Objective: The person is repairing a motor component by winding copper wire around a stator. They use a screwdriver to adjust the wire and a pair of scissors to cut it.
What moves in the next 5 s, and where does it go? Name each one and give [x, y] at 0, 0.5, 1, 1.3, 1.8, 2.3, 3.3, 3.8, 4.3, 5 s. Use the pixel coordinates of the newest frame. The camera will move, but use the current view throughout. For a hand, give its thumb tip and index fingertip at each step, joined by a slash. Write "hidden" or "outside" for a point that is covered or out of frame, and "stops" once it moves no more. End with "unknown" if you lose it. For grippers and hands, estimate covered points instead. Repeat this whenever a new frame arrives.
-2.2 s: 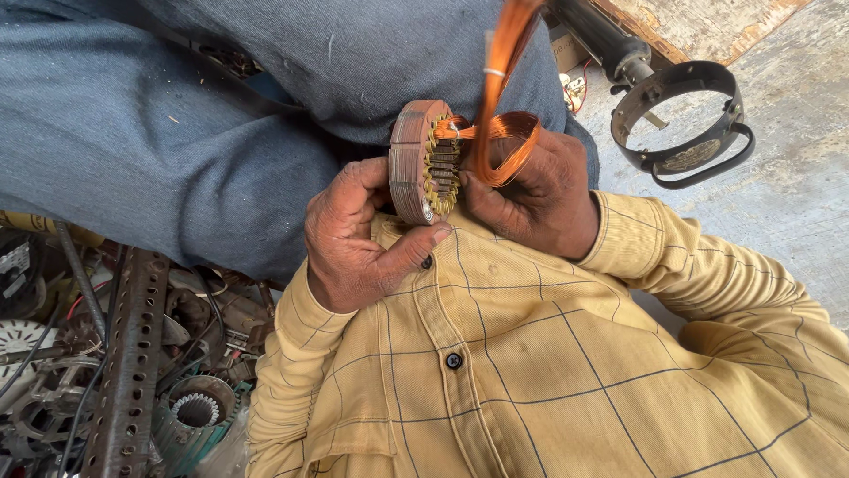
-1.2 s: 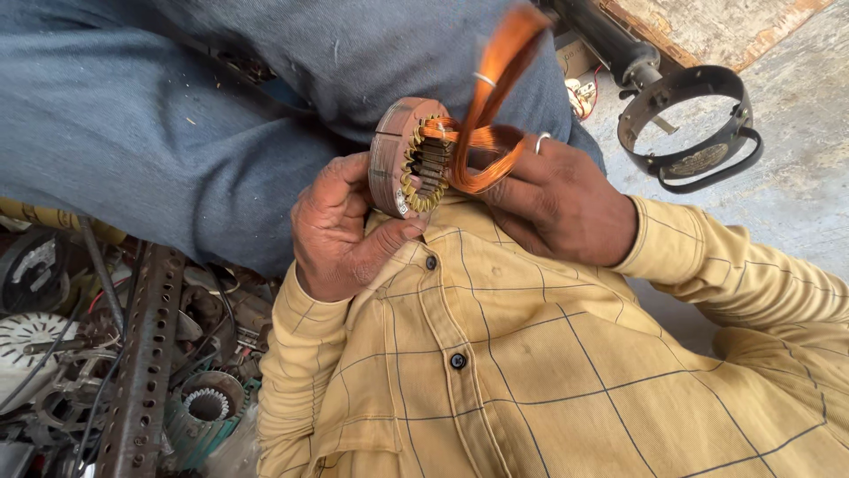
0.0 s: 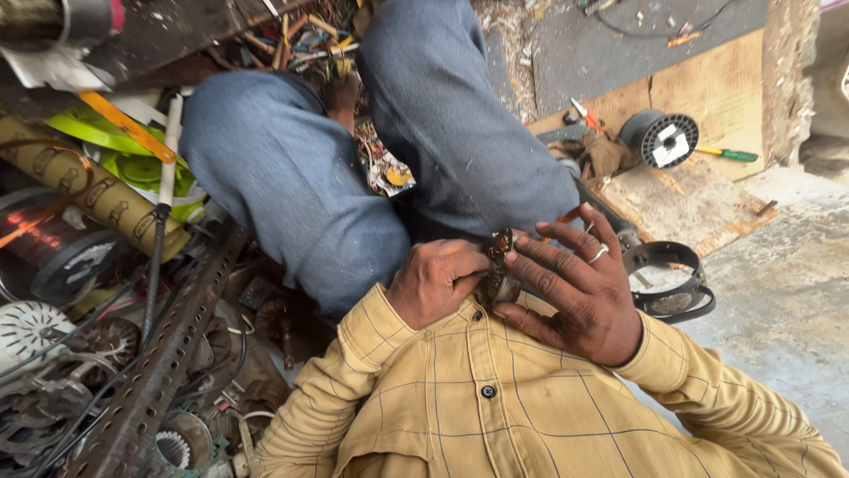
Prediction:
motor stator with copper wire coils: [496, 270] [499, 272] [495, 269] [497, 268] [523, 259] [539, 247] [524, 244] [524, 239] [510, 241] [432, 201]
left hand: [480, 273]/[488, 263] [483, 277]/[483, 269] [480, 273]/[475, 261] [469, 262]/[464, 255] [459, 252]/[462, 244] [475, 344]/[495, 330] [537, 177]/[537, 159] [475, 195]/[488, 188] [513, 264]/[501, 255] [424, 207]/[444, 168]
right hand: [498, 310]/[507, 258] [499, 315]/[506, 263] [495, 316]/[504, 261] [498, 311]/[510, 258] [510, 299]/[522, 245] [515, 299]/[525, 243] [519, 290]/[520, 245] [527, 284]/[523, 241] [512, 295]/[513, 245] [628, 100]/[646, 82]

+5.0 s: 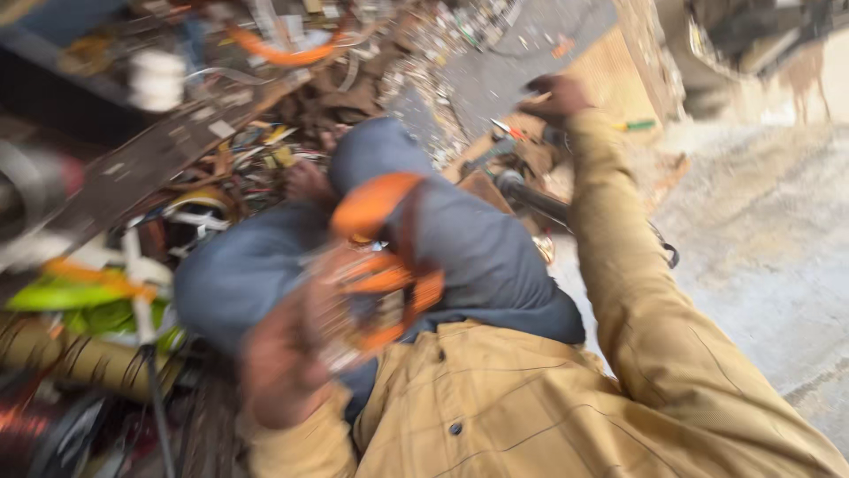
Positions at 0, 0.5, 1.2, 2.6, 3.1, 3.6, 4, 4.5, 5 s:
motor stator with copper wire coils: [340, 305] hidden hidden [361, 359] [376, 327] [389, 341] stops
orange-handled scissors: [509, 131] [509, 131] hidden [458, 139] [337, 220] [343, 265] [335, 310] [301, 303] [293, 380]
small yellow insulation paper piece: hidden hidden hidden hidden hidden hidden hidden [213, 339] [207, 374]
left hand: [330, 319]/[347, 264] [333, 123]/[326, 131] [335, 172]/[327, 167] [379, 382]/[358, 376] [388, 346]/[368, 338] [336, 316]/[342, 309] [289, 315]/[278, 304] [204, 356]/[192, 342] [195, 381]/[156, 361]
right hand: [513, 108]/[524, 85] [471, 131]/[496, 114] [487, 150]/[511, 146] [460, 138]/[468, 108] [360, 252]/[322, 191] [354, 296]/[315, 250] [374, 335]/[310, 259] [338, 343]/[279, 262] [350, 413]/[273, 370]

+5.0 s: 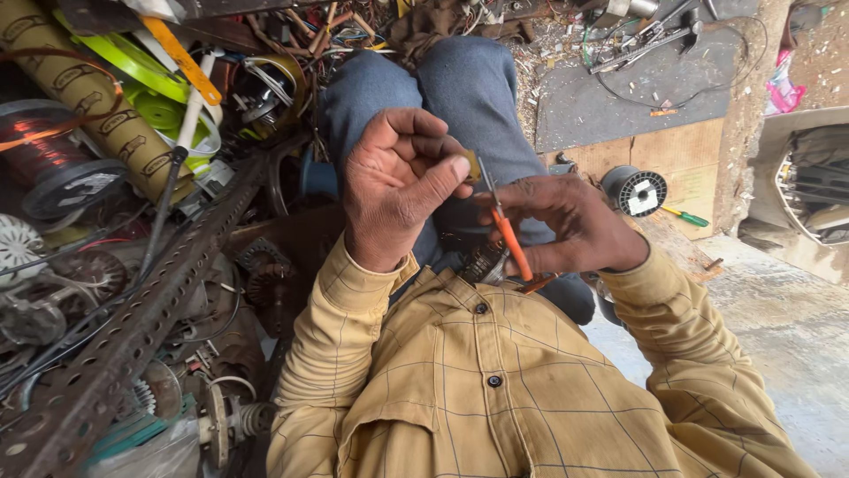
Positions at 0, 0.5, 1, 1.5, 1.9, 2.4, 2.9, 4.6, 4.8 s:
orange-handled scissors: [500, 216] [487, 207] [488, 205] [489, 203] [493, 202] [496, 198] [495, 200] hidden hidden
small yellow insulation paper piece: [470, 163] [464, 154] [465, 155] [464, 149] [469, 152] [479, 167] [477, 177] [466, 193] [443, 176]
left hand: [458, 162]/[439, 128] [454, 154]/[429, 119] [456, 154]/[431, 122] [456, 149]/[431, 118] [459, 150]/[433, 124] [469, 162]/[444, 135] [469, 167]/[447, 141] [453, 210]/[456, 198] [438, 191]/[430, 174]
right hand: [516, 271]/[485, 200] [491, 249]/[467, 186] [490, 242]/[468, 181] [488, 245]/[468, 182] [487, 242]/[466, 179] [494, 238]/[479, 176] [498, 240]/[483, 185] outside outside

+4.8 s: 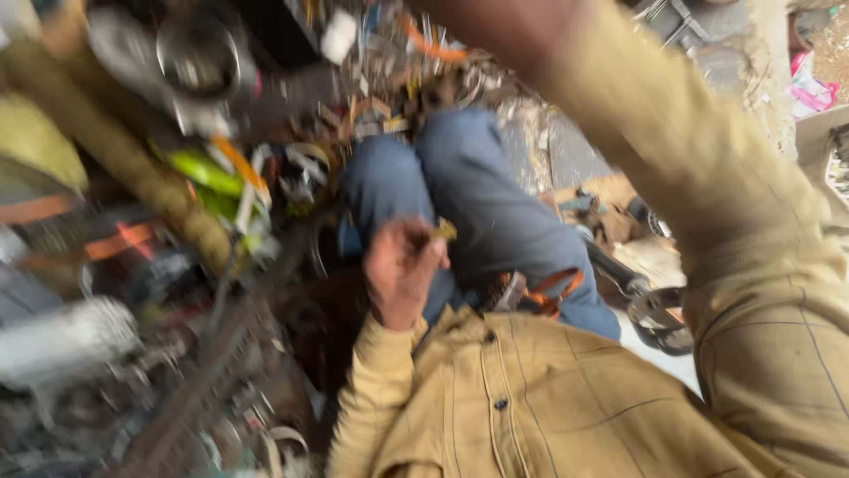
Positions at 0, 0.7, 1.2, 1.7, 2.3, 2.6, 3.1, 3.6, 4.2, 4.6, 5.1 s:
motor stator with copper wire coils: [504, 292] [504, 292] [504, 292] [504, 292] [505, 279] [499, 264] [512, 236] stops
small yellow insulation paper piece: [444, 231] [455, 228] [461, 232] [471, 238] [627, 252] [620, 256] [545, 263] hidden hidden hidden [526, 248]
left hand: [441, 245]/[433, 231] [455, 236]/[448, 215] [456, 237]/[448, 223] [470, 247]/[460, 229] [503, 298]/[495, 253] [485, 264]/[478, 230] [493, 242]/[482, 208] [498, 241]/[481, 203] [495, 243]/[478, 202] [504, 250]/[483, 203] [502, 248]/[482, 201]
right hand: [425, 90]/[423, 56] [471, 227]/[463, 206] [471, 243]/[463, 220] [476, 248]/[473, 228] [626, 261]/[643, 245] [626, 268]/[637, 255] [549, 272]/[554, 263] [531, 260]/[535, 248] [526, 257]/[528, 246] [524, 261]/[525, 248] [531, 264]/[539, 248]

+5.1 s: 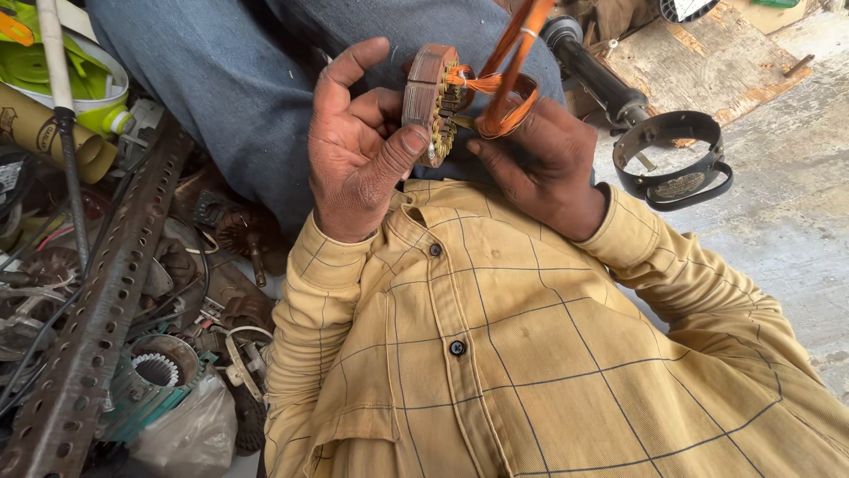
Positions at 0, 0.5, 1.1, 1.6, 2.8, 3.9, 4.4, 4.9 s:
motor stator with copper wire coils: [431, 105] [431, 107] [435, 107] [444, 102] [451, 108] [443, 109] [444, 123] [468, 166]
left hand: [419, 137]/[377, 55] [419, 136]/[372, 51] [419, 135]/[376, 53] [425, 135]/[383, 58] [427, 135]/[378, 48] [427, 136]/[377, 51] [418, 134]/[392, 69] [446, 182]/[433, 141]
right hand: [474, 144]/[481, 118] [481, 129]/[482, 99] [469, 123]/[483, 97] [468, 122]/[492, 89] [460, 153]/[465, 136] [511, 139]/[530, 114] [525, 170]/[514, 149] [506, 197]/[501, 173]

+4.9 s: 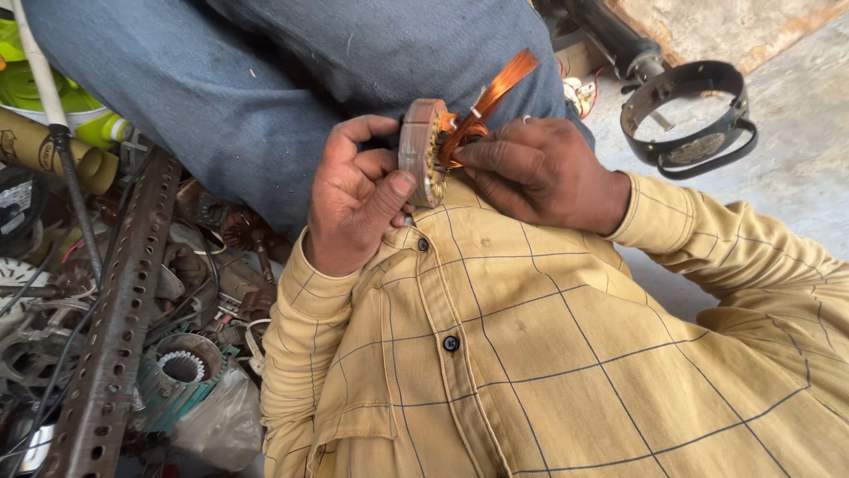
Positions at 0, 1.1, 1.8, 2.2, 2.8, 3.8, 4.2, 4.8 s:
motor stator with copper wire coils: [424, 151] [425, 150] [419, 152] [413, 150] [409, 155] [405, 159] [398, 163] [397, 162]
left hand: [402, 173]/[388, 125] [429, 154]/[427, 143] [410, 160]/[399, 148] [420, 167]/[412, 142] [408, 173]/[392, 155] [401, 180]/[391, 164] [390, 189]/[389, 166] [364, 190]/[381, 155]
right hand: [475, 178]/[465, 154] [478, 188]/[454, 154] [459, 182]/[462, 155] [454, 178]/[451, 151] [450, 176]/[450, 154] [457, 180]/[436, 165] [476, 188]/[459, 176] [392, 50]/[371, 19]

